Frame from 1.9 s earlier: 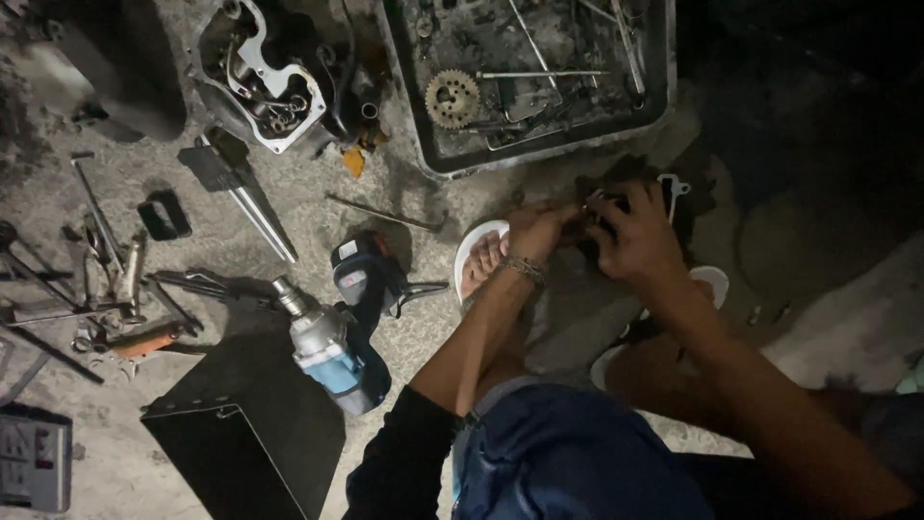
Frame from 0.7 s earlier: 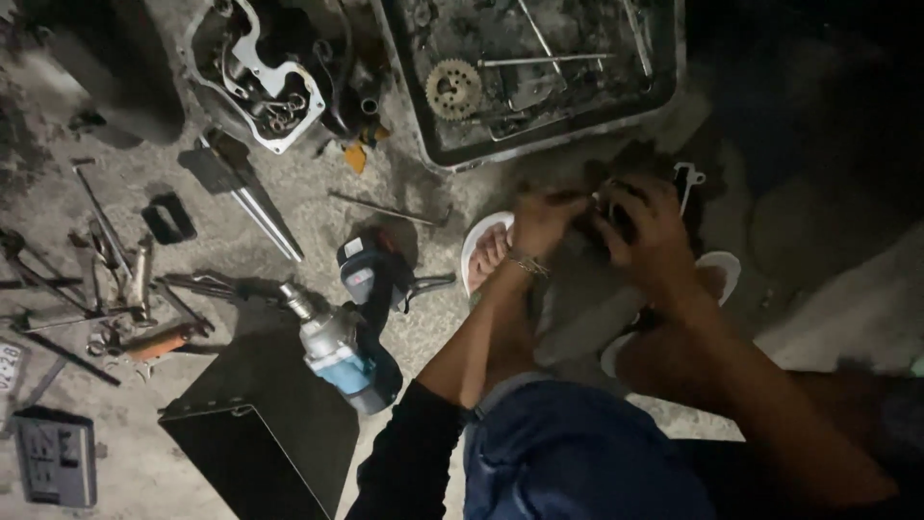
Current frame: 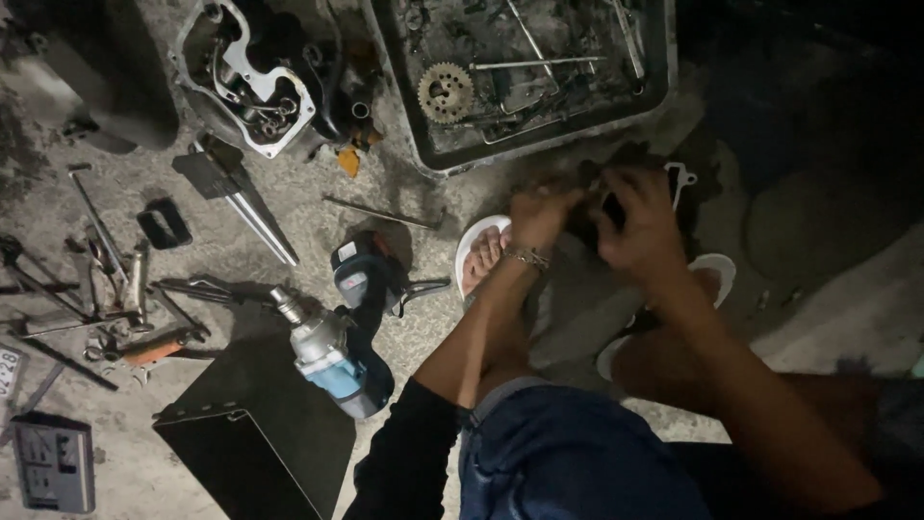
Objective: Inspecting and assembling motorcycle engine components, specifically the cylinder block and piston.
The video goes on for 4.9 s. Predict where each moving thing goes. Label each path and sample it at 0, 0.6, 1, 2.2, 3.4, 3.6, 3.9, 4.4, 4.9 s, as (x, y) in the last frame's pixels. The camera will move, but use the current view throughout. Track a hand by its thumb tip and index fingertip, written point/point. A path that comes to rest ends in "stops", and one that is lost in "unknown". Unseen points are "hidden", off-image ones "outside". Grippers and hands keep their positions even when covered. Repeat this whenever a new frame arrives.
left hand: (573, 188)/(564, 205) (585, 190)/(552, 191) (580, 188)/(558, 184) (566, 170)/(563, 170) (556, 171)/(572, 139) (559, 174)/(561, 142) (562, 206)/(554, 175) (596, 209)/(562, 170) (599, 209)/(577, 156)
right hand: (595, 208)/(600, 174) (595, 211)/(598, 190) (595, 204)/(598, 190) (622, 186)/(633, 173) (642, 148)/(640, 147) (651, 147)/(652, 133) (620, 177)/(624, 152) (659, 171)/(664, 160) (639, 174)/(632, 162)

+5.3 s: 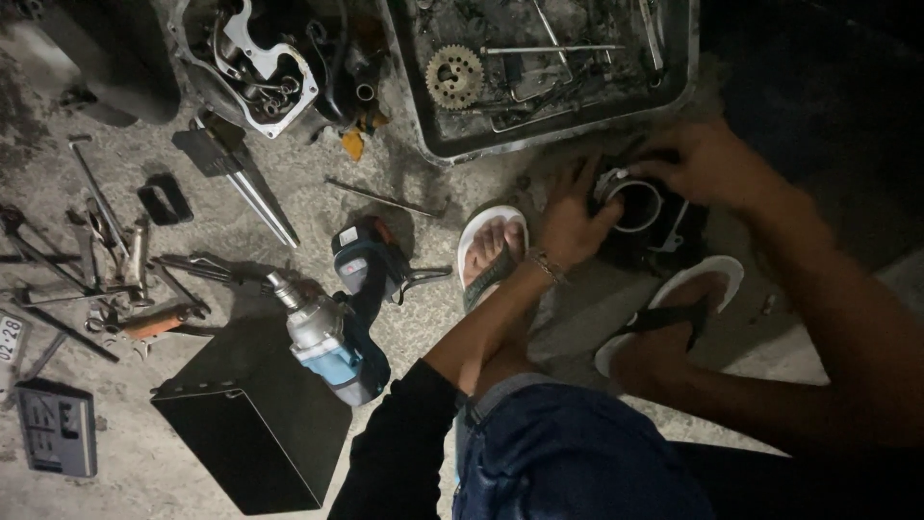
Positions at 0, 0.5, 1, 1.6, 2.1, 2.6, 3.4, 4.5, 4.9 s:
black engine cylinder block with silver bore sleeve: (640, 211) (614, 236) (615, 253) (612, 257) (614, 252) (615, 250) (613, 248) (608, 242) (605, 232)
left hand: (617, 204)/(597, 152) (620, 211)/(600, 196) (619, 218)/(636, 189) (619, 230)/(630, 202) (654, 232)/(639, 201) (661, 237)/(621, 196) (657, 241)/(624, 206) (641, 231)/(618, 200) (639, 230)/(619, 195)
right hand: (648, 171)/(644, 157) (652, 195)/(666, 199) (669, 220)/(679, 228) (645, 230)/(647, 232) (644, 235)/(641, 237) (658, 236)/(652, 237) (648, 234)/(643, 230) (640, 227)/(643, 215) (663, 223)/(663, 223)

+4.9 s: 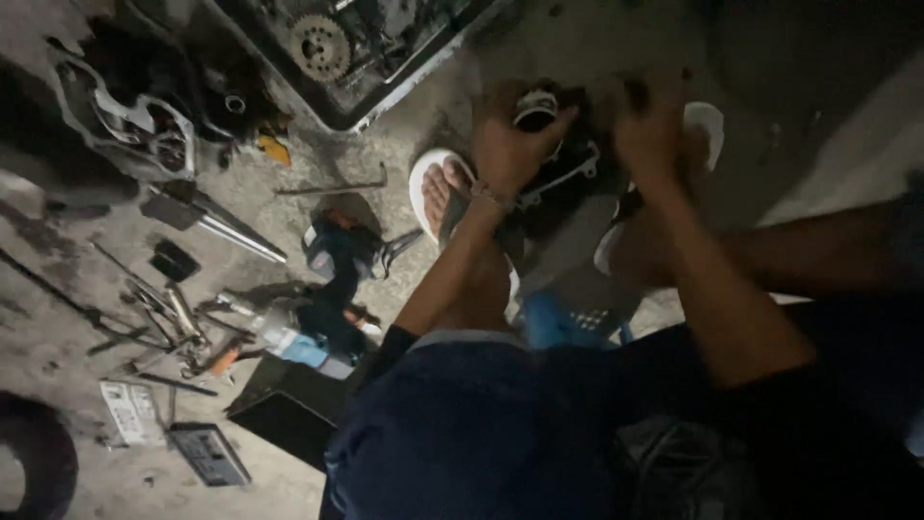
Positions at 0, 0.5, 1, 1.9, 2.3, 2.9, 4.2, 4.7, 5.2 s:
left hand: (567, 128)/(536, 99) (560, 121)/(528, 101) (575, 138)/(531, 95) (582, 147)/(541, 96) (581, 143)/(542, 96) (574, 141)/(547, 100) (570, 139)/(544, 100) stops
right hand: (611, 104)/(617, 102) (569, 105)/(566, 103) (553, 101)/(562, 96) (547, 110)/(552, 109) (541, 116)/(549, 117) (551, 120)/(565, 120) (573, 106)/(586, 84) (567, 96)/(584, 85) (569, 95)/(597, 79)

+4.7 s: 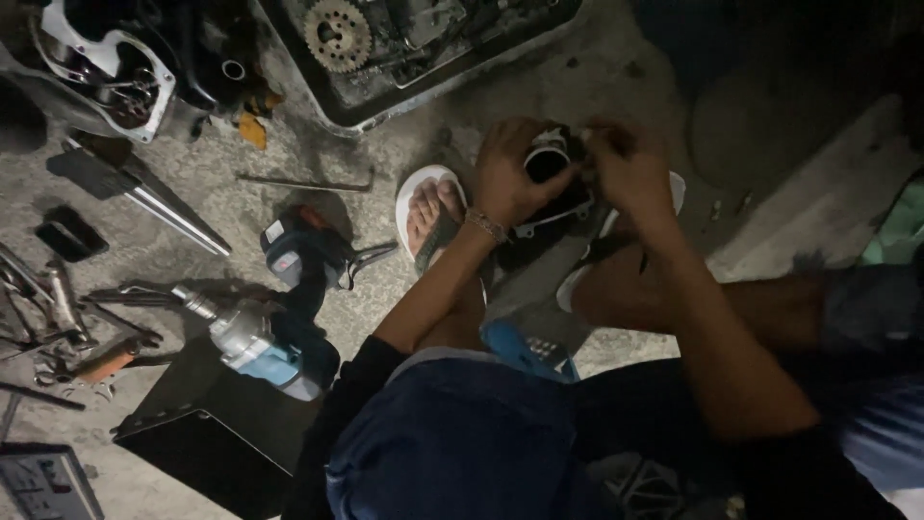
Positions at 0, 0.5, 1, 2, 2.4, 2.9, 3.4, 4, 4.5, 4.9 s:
left hand: (578, 166)/(551, 123) (571, 167)/(546, 119) (573, 150)/(555, 113) (583, 148)/(552, 112) (579, 145)/(553, 116) (581, 148)/(550, 116) (565, 155)/(549, 123) stops
right hand: (579, 131)/(588, 125) (569, 130)/(590, 122) (594, 123)/(596, 132) (589, 123)/(588, 116) (579, 133)/(579, 126) (575, 139)/(583, 130) (606, 153)/(581, 141) (593, 166)/(572, 141) (594, 161)/(573, 136) (594, 156)/(574, 135)

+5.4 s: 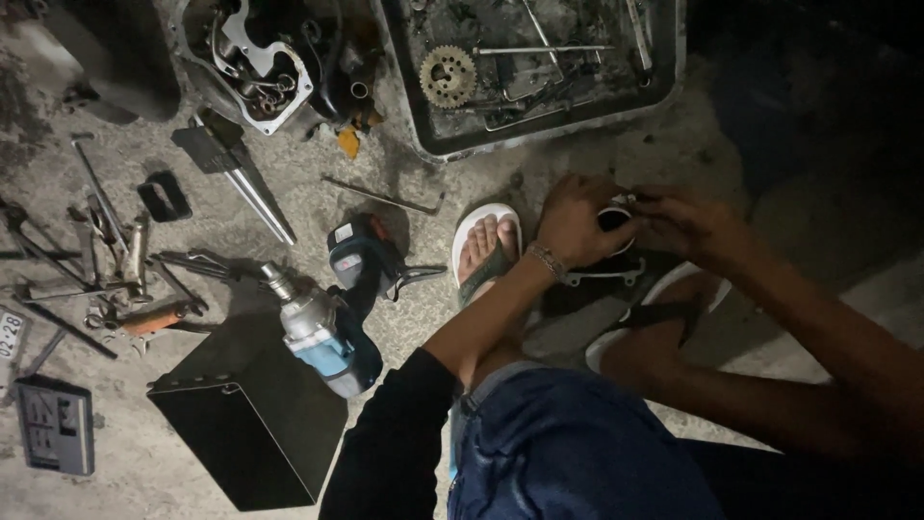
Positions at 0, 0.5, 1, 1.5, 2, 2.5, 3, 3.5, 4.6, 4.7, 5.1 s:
left hand: (638, 223)/(623, 199) (640, 219)/(619, 196) (645, 226)/(625, 195) (641, 217)/(623, 193) (646, 233)/(615, 171) (630, 239)/(610, 201) (643, 225)/(614, 193) (639, 219)/(611, 194) (641, 222)/(616, 197) stops
right hand: (655, 233)/(641, 214) (650, 226)/(640, 211) (690, 154)/(695, 147) (653, 204)/(653, 208) (650, 238)/(642, 213) (648, 243)/(644, 216) (641, 229)/(644, 210) (638, 215)/(647, 212) (654, 198)/(644, 188) stops

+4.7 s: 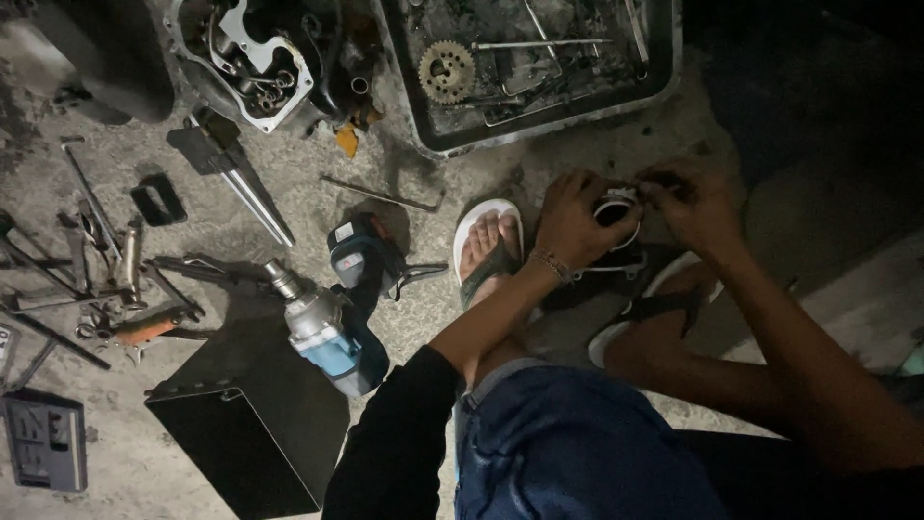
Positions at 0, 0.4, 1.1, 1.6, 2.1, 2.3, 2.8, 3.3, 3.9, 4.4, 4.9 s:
black engine cylinder block with silver bore sleeve: (611, 233) (610, 234) (608, 232) (604, 229) (592, 225) (599, 218) (608, 166) (609, 186) (587, 195) (616, 177) (593, 196)
left hand: (644, 209)/(618, 186) (643, 210)/(620, 185) (645, 206)/(620, 186) (640, 205)/(613, 181) (622, 221)/(599, 171) (627, 211)/(599, 173) (646, 220)/(616, 126) (574, 237)/(594, 143) (577, 196)/(574, 117) (590, 198)/(602, 105) (581, 138)/(567, 104)
right hand: (652, 185)/(644, 177) (652, 187)/(643, 178) (646, 180)/(642, 175) (643, 185)/(641, 177) (644, 156)/(641, 162) (636, 142)/(643, 141) (627, 103)/(635, 88) (680, 162)/(676, 149) (641, 160)/(642, 159) (651, 187)/(660, 183) (644, 212)/(653, 203)

